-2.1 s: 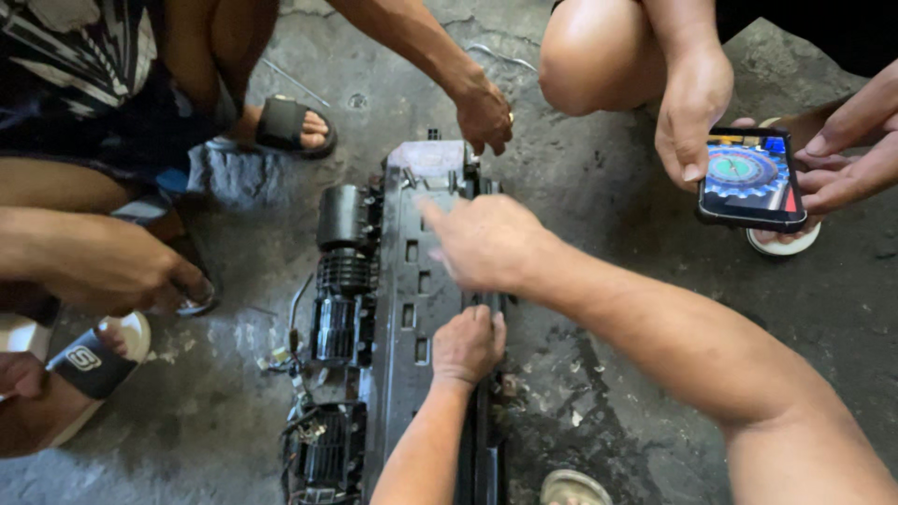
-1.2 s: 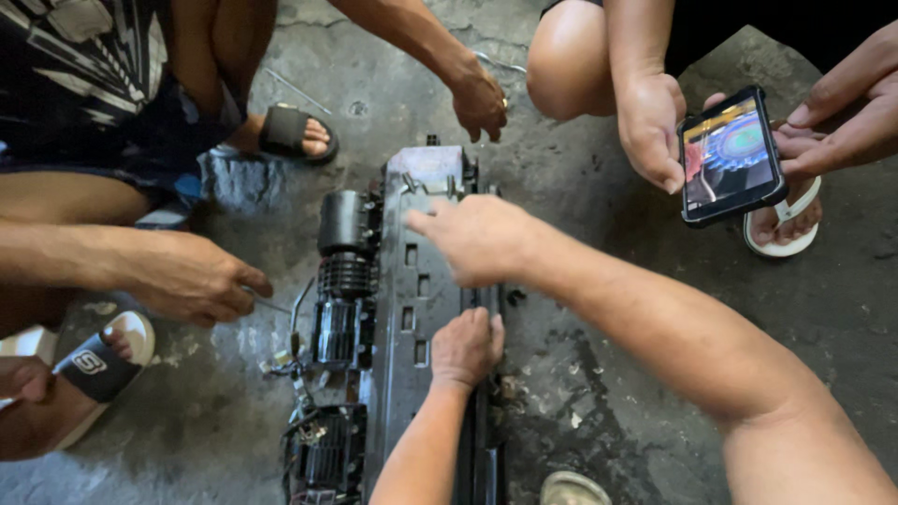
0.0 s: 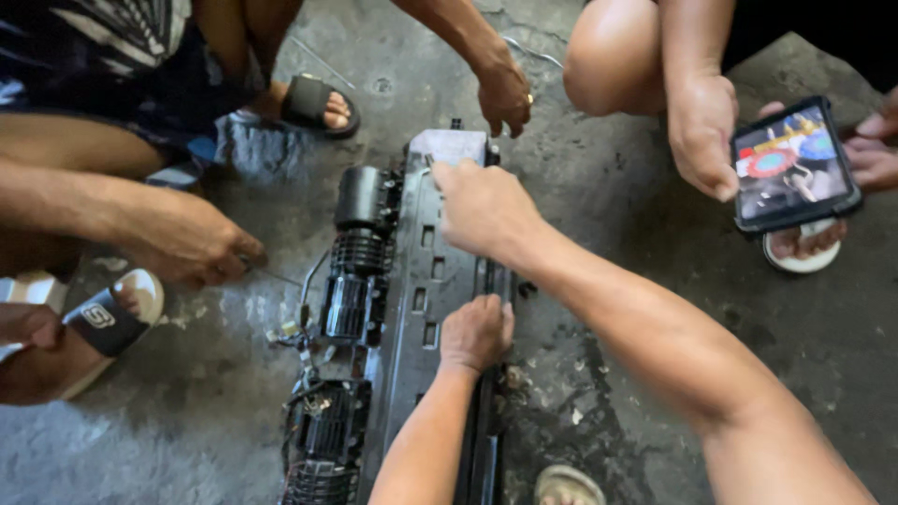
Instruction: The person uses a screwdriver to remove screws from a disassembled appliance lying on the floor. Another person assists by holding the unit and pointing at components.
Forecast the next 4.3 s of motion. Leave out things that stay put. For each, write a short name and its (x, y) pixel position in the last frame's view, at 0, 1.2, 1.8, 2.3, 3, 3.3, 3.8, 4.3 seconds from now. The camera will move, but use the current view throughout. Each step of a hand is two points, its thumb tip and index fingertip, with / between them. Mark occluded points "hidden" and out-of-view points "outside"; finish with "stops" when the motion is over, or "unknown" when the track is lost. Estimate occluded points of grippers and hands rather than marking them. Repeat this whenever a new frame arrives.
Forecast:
blue and gray screwdriver: hidden (362, 367) outside (160, 477) (336, 412) (344, 445) (326, 411) (421, 406)
left hand: (511, 308)/(496, 314) (184, 419)/(207, 401) outside/(33, 494) (264, 386)/(275, 385) (269, 389)/(283, 390) outside/(164, 500) outside outside
right hand: (450, 203)/(449, 186) (433, 363)/(426, 339) outside outside/(159, 477) (389, 458)/(381, 400) (384, 464)/(383, 433) (384, 444)/(365, 404) (409, 473)/(408, 444)

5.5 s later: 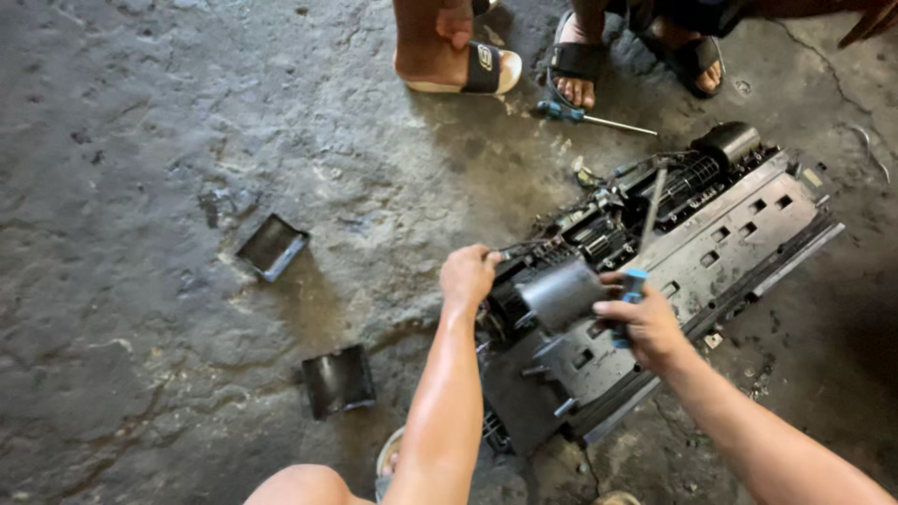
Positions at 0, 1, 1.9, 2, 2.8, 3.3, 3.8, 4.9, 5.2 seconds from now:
blue and gray screwdriver: (640, 264) (615, 298) (577, 290) (602, 276) (545, 245) (516, 286) (524, 281) stops
curved black plastic blower cover: (558, 293) (524, 289) (518, 289) (518, 290) (517, 289) (509, 279) stops
left hand: (499, 255)/(490, 255) (511, 306)/(469, 306) (486, 278)/(481, 278) (488, 278)/(482, 280) (491, 279)/(485, 280) (487, 270)/(487, 271) (483, 268)/(489, 270) (493, 276)/(483, 280) (487, 275)/(482, 273)
right hand: (601, 309)/(605, 283) (607, 334)/(609, 319) (564, 301)/(569, 291) (568, 281)/(573, 273) (529, 255)/(534, 251) (496, 312)/(528, 264) (503, 309)/(525, 259) (495, 313)/(523, 266) (505, 298)/(523, 261)

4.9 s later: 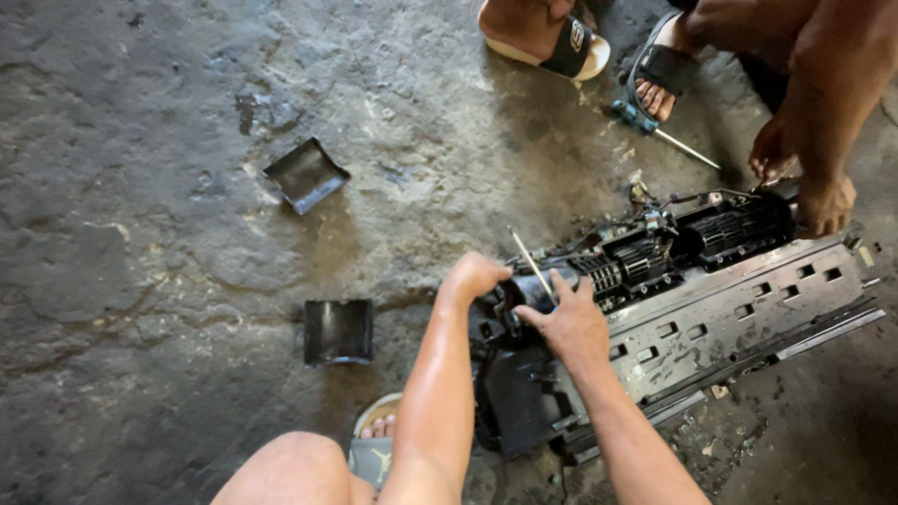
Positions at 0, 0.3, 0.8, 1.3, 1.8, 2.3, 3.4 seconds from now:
blue and gray screwdriver: (547, 289) (552, 292) (714, 262) (606, 287) (708, 300) (668, 327) (653, 310)
curved black plastic blower cover: (536, 288) (539, 286) (547, 298) (544, 298) (531, 289) (530, 286) (600, 272)
left hand: (517, 273)/(504, 274) (512, 271)/(507, 266) (527, 286)/(495, 276) (523, 284)/(492, 274) (599, 257)/(606, 251) (589, 283)/(602, 279) (567, 284)/(589, 280)
right hand: (516, 313)/(556, 273) (530, 300)/(557, 268) (698, 246)/(686, 241) (600, 286)/(589, 288) (680, 295)/(679, 290) (644, 321)/(644, 319) (646, 292)/(633, 277)

